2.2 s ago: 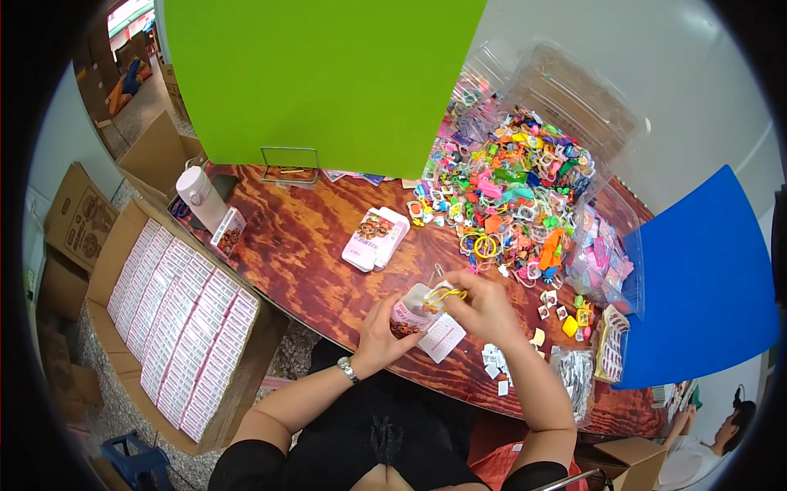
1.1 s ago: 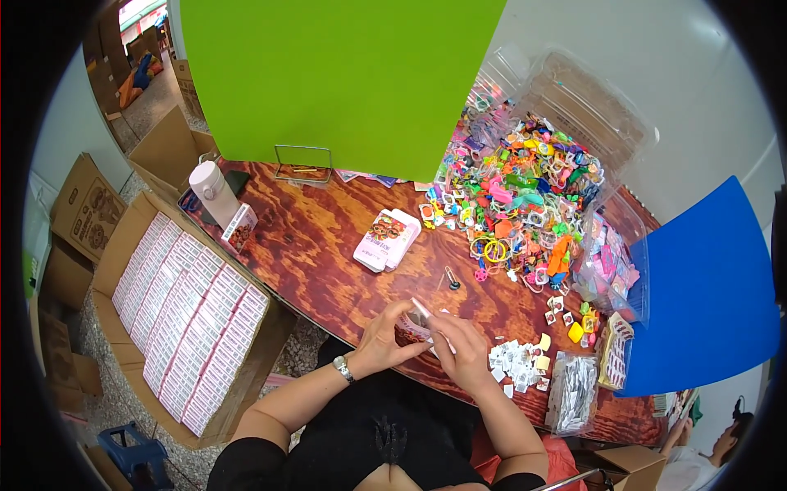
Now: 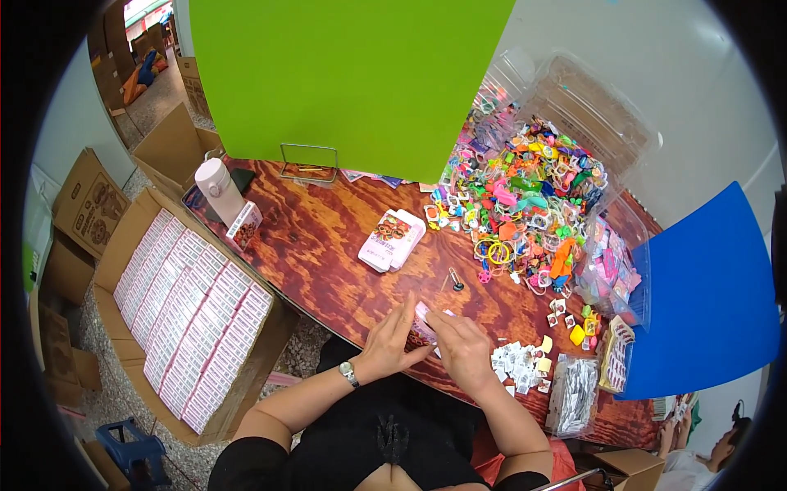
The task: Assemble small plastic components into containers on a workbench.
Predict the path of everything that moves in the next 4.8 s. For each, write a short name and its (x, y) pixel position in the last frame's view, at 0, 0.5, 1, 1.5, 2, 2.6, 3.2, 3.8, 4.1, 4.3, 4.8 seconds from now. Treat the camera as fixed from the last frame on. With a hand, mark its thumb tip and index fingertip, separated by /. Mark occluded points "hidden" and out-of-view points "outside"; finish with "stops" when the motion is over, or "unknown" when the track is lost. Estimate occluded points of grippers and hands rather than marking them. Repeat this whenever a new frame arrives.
pink printed small carton: (422, 327) (425, 325) (392, 310) (247, 215) stops
pink printed small carton: (387, 238) (387, 238) (387, 238) (387, 238) (390, 242) (400, 290) (404, 304) (398, 313) stops
left hand: (429, 345)/(410, 290) (424, 344)/(409, 290) (386, 322)/(380, 276) (257, 234)/(248, 223) (262, 233)/(241, 210) (408, 316)/(378, 270) (410, 328)/(399, 289) (404, 333)/(395, 289) (404, 333)/(392, 275) (401, 330)/(386, 276) (402, 330)/(380, 275)
right hand: (439, 335)/(432, 315) (432, 334)/(441, 299) (406, 321)/(407, 286) (382, 273)/(391, 238) (412, 273)/(411, 257) (422, 302)/(432, 281) (413, 319)/(411, 307) (417, 309)/(414, 295) (416, 311)/(413, 298) (412, 312)/(408, 300) (415, 320)/(418, 301)

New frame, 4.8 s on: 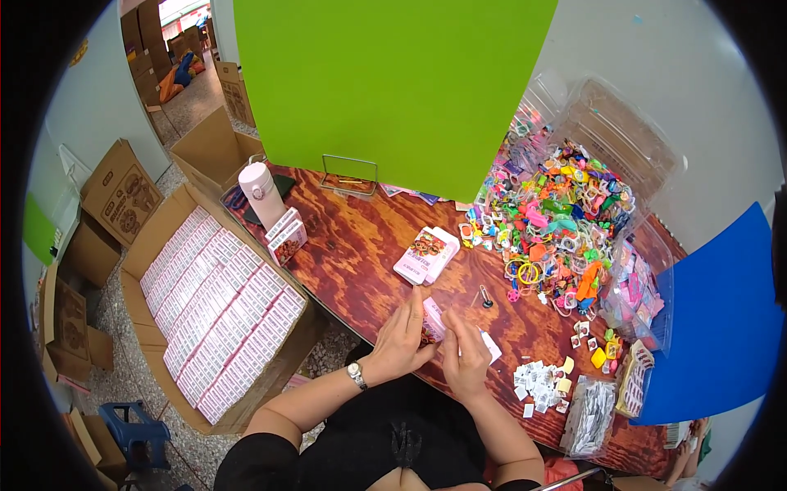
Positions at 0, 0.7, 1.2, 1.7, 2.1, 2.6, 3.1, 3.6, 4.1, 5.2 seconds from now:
pink printed small carton: (432, 322) (429, 319) (443, 330) (434, 333) (434, 327) (442, 328) (441, 334) (438, 332) (438, 330) (439, 323)
flat packet with pale pink back: (489, 349) (489, 349) (489, 349) (471, 346) (479, 353) (481, 326) (458, 333) hidden hidden hidden
left hand: (431, 341)/(414, 286) (431, 344)/(417, 289) (424, 388)/(405, 286) (441, 356)/(431, 308) (442, 352)/(428, 307) (444, 349)/(433, 308) (436, 349)/(431, 313) (435, 349)/(425, 309) (438, 347)/(426, 308) (438, 343)/(424, 304)
right hand: (444, 331)/(449, 314) (434, 334)/(437, 312) (469, 324)/(461, 314) (461, 353)/(475, 334) (482, 355)/(499, 344) (505, 336)/(509, 331) (457, 350)/(457, 335) (506, 298)/(509, 288) (478, 302)/(488, 297) (552, 337)/(556, 328)

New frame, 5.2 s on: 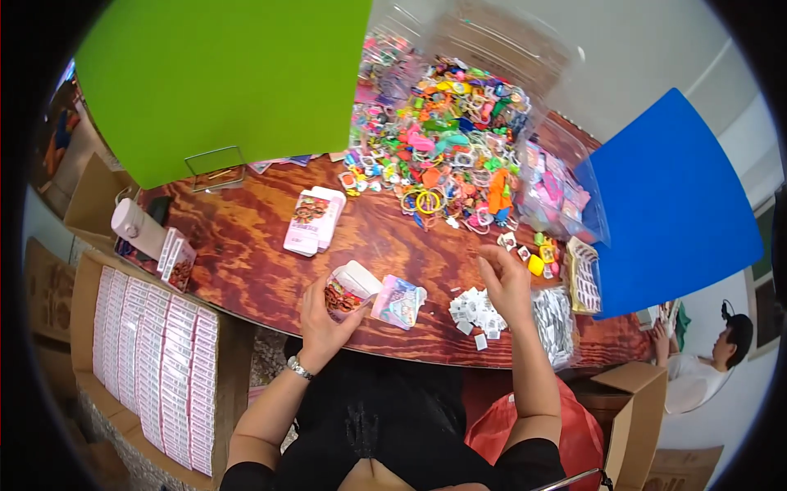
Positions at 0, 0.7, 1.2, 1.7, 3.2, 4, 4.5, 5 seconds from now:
pink printed small carton: (350, 288) (357, 293) (354, 293) (357, 294) (390, 303) (381, 301) (384, 304) (376, 306)
small white picture tile: (508, 254) (508, 254) (509, 289) (516, 327) stops
small white square sachet: (465, 327) (465, 327) (465, 327) (465, 333) (429, 316) hidden hidden hidden
left hand: (360, 308)/(328, 274) (366, 311)/(338, 273) (365, 312)/(337, 274) (366, 312)/(339, 275) (390, 323)/(368, 284) (390, 323)/(367, 283) (386, 327)/(373, 294) (381, 325)/(361, 286)
right hand: (476, 264)/(478, 254) (503, 286)/(508, 271) (496, 294)/(501, 287) (463, 355)/(465, 336) (425, 323)/(431, 317) (396, 319)/(396, 304) (406, 308)/(403, 298) (394, 311)/(391, 299)

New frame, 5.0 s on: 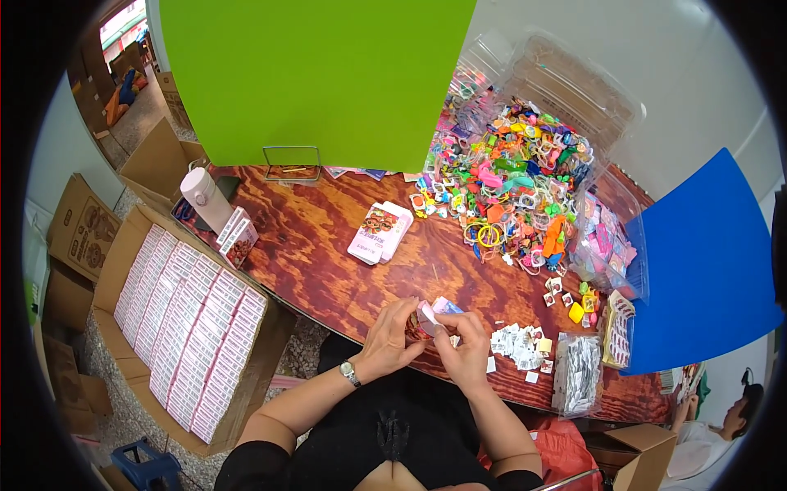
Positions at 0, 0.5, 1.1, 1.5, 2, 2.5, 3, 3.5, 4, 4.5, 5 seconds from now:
pink printed small carton: (423, 320) (414, 316) (414, 316) (418, 317) (416, 317) (314, 257) (236, 217) (250, 224) (277, 247) (283, 228) (257, 231)
pink printed small carton: (240, 242) (240, 242) (240, 242) (240, 242) (240, 242) (240, 242) (240, 242) (240, 242) (240, 242) (240, 242) (241, 225)
left hand: (422, 340)/(415, 299) (419, 339)/(423, 298) (418, 338)/(420, 299) (418, 337)/(412, 291) (418, 336)/(409, 292) (318, 277)/(310, 245) (256, 237)/(245, 212) (262, 244)/(240, 215) (266, 263)/(266, 245) (238, 236)/(228, 223) (258, 245)/(234, 223)
right hand: (440, 328)/(439, 316) (430, 333)/(428, 320) (428, 323)/(429, 313) (433, 330)/(436, 314) (425, 334)/(429, 315) (389, 301)/(392, 272) (377, 273)/(378, 245) (371, 272)/(374, 241) (319, 270)/(308, 242) (281, 239)/(294, 219) (268, 251)/(272, 223)

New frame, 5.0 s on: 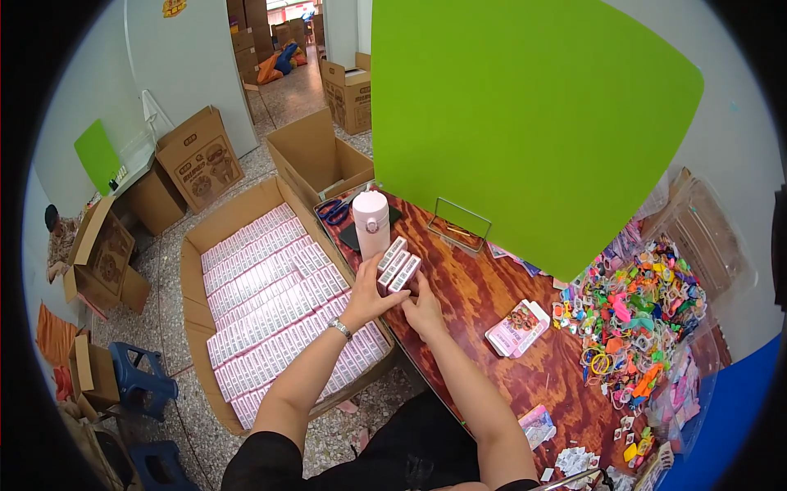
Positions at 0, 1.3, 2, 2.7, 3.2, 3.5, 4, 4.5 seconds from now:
pink printed small carton: (516, 328) (515, 327) (508, 364) (505, 372) (505, 377) (515, 391) (521, 405) (515, 406)
left hand: (401, 288)/(384, 255) (395, 305)/(369, 254) (497, 370)/(498, 364) (496, 379)/(494, 359) (516, 402)/(498, 354) (510, 405)/(503, 364) (507, 416)/(518, 394) (498, 413)/(515, 379)
right hand: (405, 296)/(418, 270) (490, 353)/(508, 326) (483, 411)/(484, 402) (516, 378)/(537, 359) (507, 411)/(527, 394) (512, 410)/(527, 399) (530, 410)/(536, 398) (517, 412)/(524, 402)

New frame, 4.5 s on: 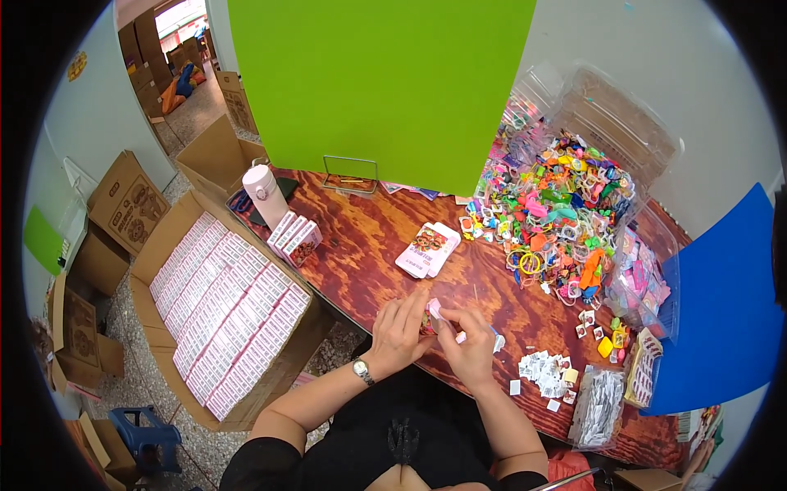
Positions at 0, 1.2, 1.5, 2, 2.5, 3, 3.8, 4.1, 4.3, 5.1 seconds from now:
pink printed small carton: (434, 317) (417, 330) (419, 324) (438, 330) (438, 326) (437, 334) (452, 337) stops
shiny pink and blue packet: (496, 341) (496, 341) (479, 341) (482, 341) (481, 344) (456, 334) hidden hidden hidden hidden
left hand: (430, 333)/(424, 289) (437, 358)/(418, 297) (439, 357)/(416, 299) (446, 356)/(432, 311) (446, 348)/(428, 316) (445, 357)/(433, 320) (452, 356)/(448, 316) stops
right hand: (442, 324)/(443, 311) (446, 331)/(442, 319) (479, 355)/(501, 327) (484, 358)/(510, 334) (502, 341)/(516, 336) (464, 338)/(469, 334) (564, 377)/(566, 374) (568, 373)/(567, 370) (569, 373)/(568, 370) (513, 385)/(519, 369)

